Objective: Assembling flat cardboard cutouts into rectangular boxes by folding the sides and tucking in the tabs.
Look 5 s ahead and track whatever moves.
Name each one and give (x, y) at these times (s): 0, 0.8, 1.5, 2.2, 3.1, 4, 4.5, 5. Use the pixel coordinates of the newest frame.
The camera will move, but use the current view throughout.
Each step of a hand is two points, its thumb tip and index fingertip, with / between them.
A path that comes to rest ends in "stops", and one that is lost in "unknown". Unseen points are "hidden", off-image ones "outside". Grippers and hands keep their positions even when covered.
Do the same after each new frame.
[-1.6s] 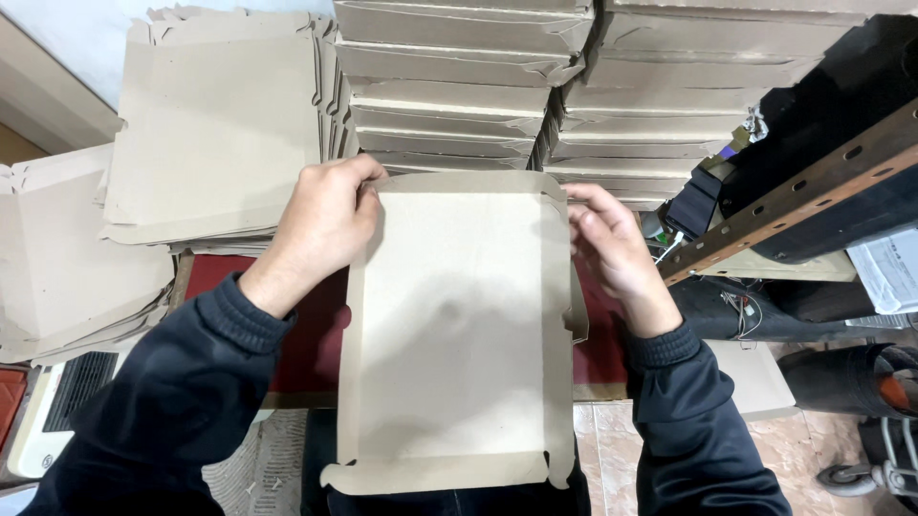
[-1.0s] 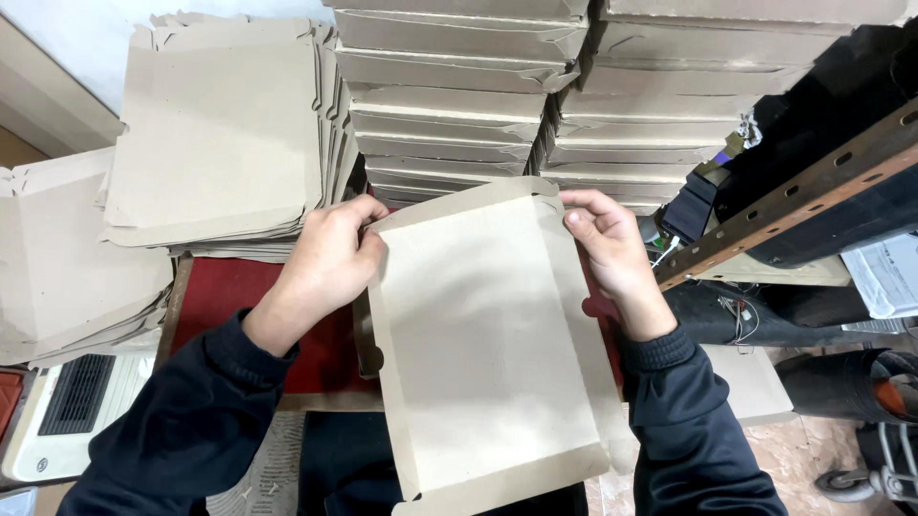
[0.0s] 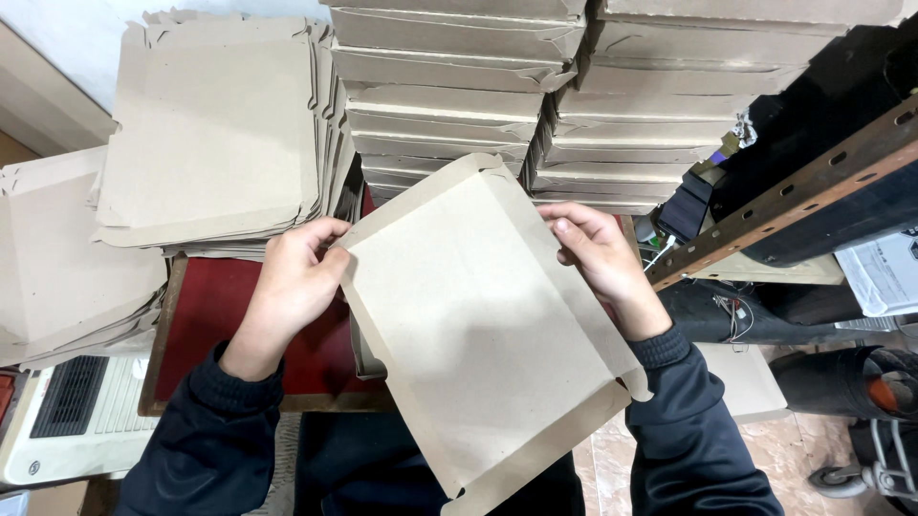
cardboard box lid folded from a flat cutout: (480, 327) (491, 332) (488, 363) (485, 376) (492, 382) (488, 381) stops
left hand: (336, 256)/(361, 240) (354, 273)/(373, 268) (423, 226)/(442, 213) (426, 237)/(456, 237) (406, 261)/(459, 226) (409, 256)/(453, 237) (413, 261)/(456, 230) (406, 252)/(425, 237)
right hand: (558, 221)/(540, 210) (546, 233)/(532, 218) (520, 261)/(500, 250) (514, 274)/(495, 264) (513, 275)/(493, 268) (514, 272)/(496, 263) stops

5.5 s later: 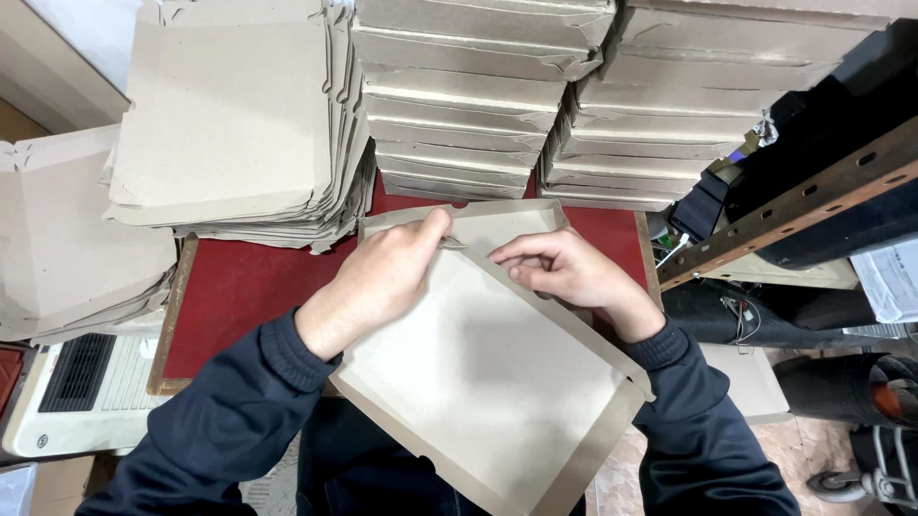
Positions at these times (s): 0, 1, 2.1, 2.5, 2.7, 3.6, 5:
cardboard box lid folded from a flat cutout: (488, 376) (477, 387) (444, 345) (474, 332) (486, 350) (448, 365) (430, 388)
left hand: (419, 251)/(445, 241) (415, 251)/(428, 255) (332, 230)/(365, 216) (321, 308)/(344, 285) (337, 349)/(362, 323) (457, 228)/(475, 233) (430, 262)/(454, 250)
right hand: (513, 275)/(495, 262) (511, 282)/(490, 275) (589, 245)/(557, 239) (582, 247)/(574, 211) (576, 235)/(560, 212) (502, 248)/(479, 218) (482, 268)/(471, 269)

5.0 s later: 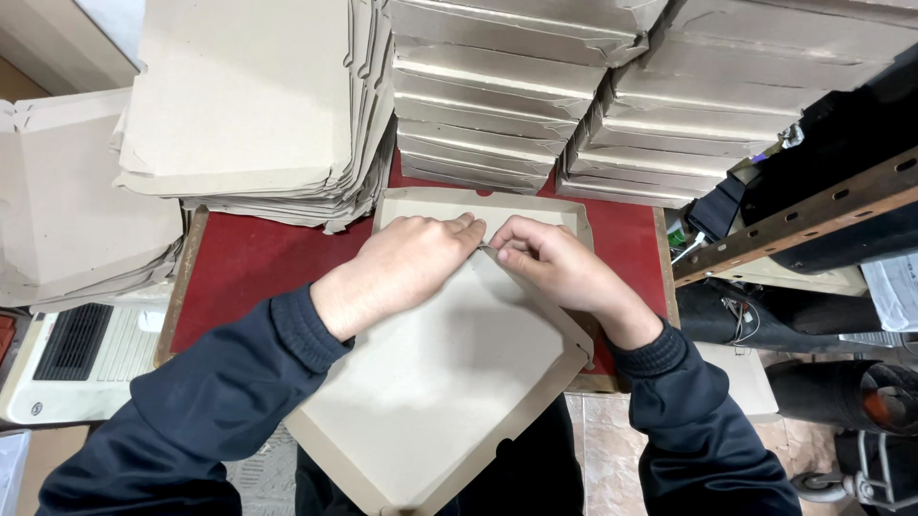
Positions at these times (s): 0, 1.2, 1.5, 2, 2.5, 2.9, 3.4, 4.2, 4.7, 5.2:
cardboard box lid folded from a flat cutout: (445, 373) (494, 318) (527, 320) (521, 350) (518, 352) (520, 356) (520, 354) (509, 354) (503, 359) (496, 349)
left hand: (451, 245)/(475, 234) (381, 218)/(393, 205) (398, 268)/(399, 230) (432, 253)/(445, 244) (435, 250)/(450, 252) (428, 265)/(446, 254) (445, 280)/(461, 228) (424, 265)/(429, 264) (427, 271)/(440, 266) (396, 252)/(408, 249)
right hand: (502, 254)/(490, 255) (593, 238)/(581, 204) (573, 215)/(552, 200) (504, 248)/(476, 249) (499, 252)/(471, 252) (492, 257)/(462, 260) (490, 255)/(460, 258) (485, 260)/(458, 260) (482, 271)/(454, 268) (496, 275)/(471, 252)

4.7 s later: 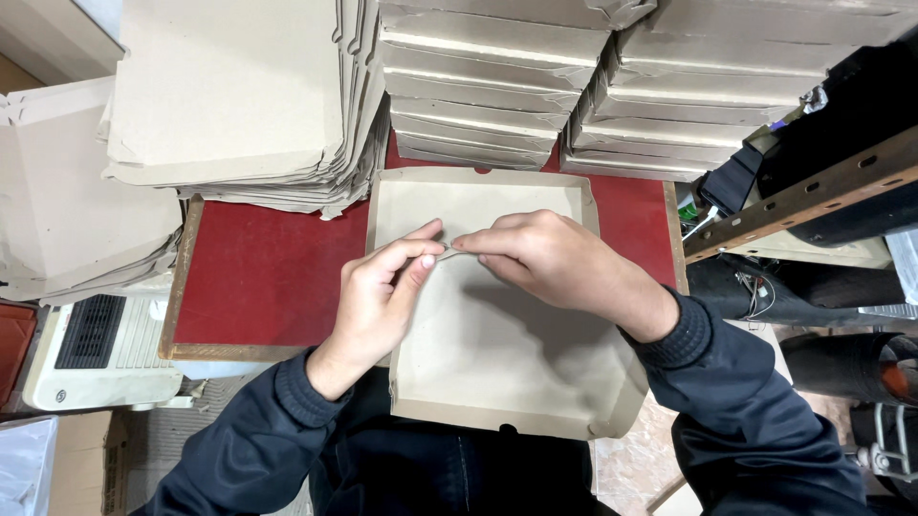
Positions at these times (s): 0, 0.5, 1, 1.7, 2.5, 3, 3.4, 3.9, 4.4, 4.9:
cardboard box lid folded from a flat cutout: (509, 344) (501, 334) (507, 226) (503, 246) (498, 239) (495, 239) (487, 247) (488, 267) (502, 290) (518, 297)
folded cardboard box base tray: (476, 206) (476, 206) (476, 206) (476, 206) (476, 206) (476, 206) (489, 329) (489, 281) (489, 226) (510, 260)
left hand: (429, 255)/(442, 250) (396, 236)/(409, 233) (312, 221)/(309, 189) (387, 307)/(366, 265) (397, 314)/(375, 274) (396, 324)/(369, 301) (384, 320)/(371, 299) (391, 324)/(364, 306) (378, 342)/(343, 293) (393, 349)/(356, 301)
right hand: (485, 253)/(457, 251) (500, 257)/(474, 234) (688, 202)/(663, 184) (578, 330)/(586, 292) (580, 318)/(618, 248) (576, 321)/(609, 255) (565, 335)/(593, 273) (584, 308)/(594, 283) (625, 318)/(691, 267) (686, 284)/(687, 249)

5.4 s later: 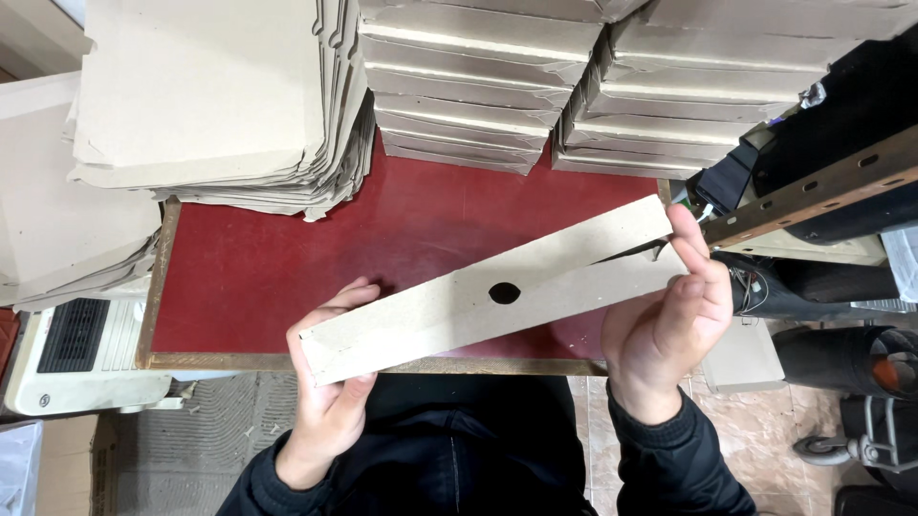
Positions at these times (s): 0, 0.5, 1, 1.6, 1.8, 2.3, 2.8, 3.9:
cardboard box lid folded from a flat cutout: (505, 311) (506, 305) (525, 277) (589, 267) (589, 263) (589, 252) (586, 256) (560, 269)
folded cardboard box base tray: (493, 275) (493, 269) (530, 236) (569, 223) stops
left hand: (366, 365)/(344, 315) (355, 378)/(346, 321) (529, 316)/(516, 198) (521, 292)/(605, 244) (541, 316)/(581, 250) (530, 299)/(574, 241) (522, 298)/(569, 247) (469, 283)/(512, 224)
right hand: (694, 280)/(680, 252) (683, 252)/(665, 238) (668, 251)/(646, 232) (677, 256)/(643, 214) (662, 244)/(637, 223) (643, 232)/(624, 166) (639, 239)/(613, 170) (759, 249)/(724, 189)

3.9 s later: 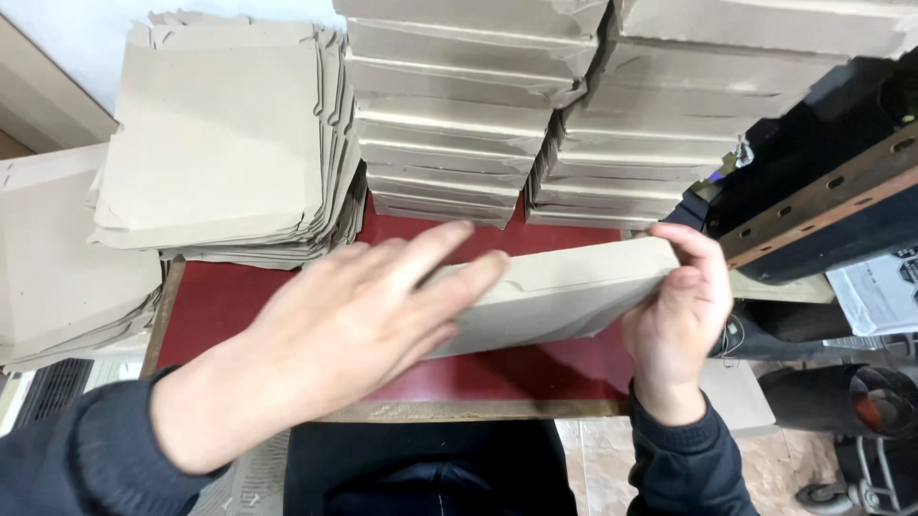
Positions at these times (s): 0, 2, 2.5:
right hand: (695, 278)/(667, 230) (749, 323)/(661, 266) (680, 384)/(598, 314)

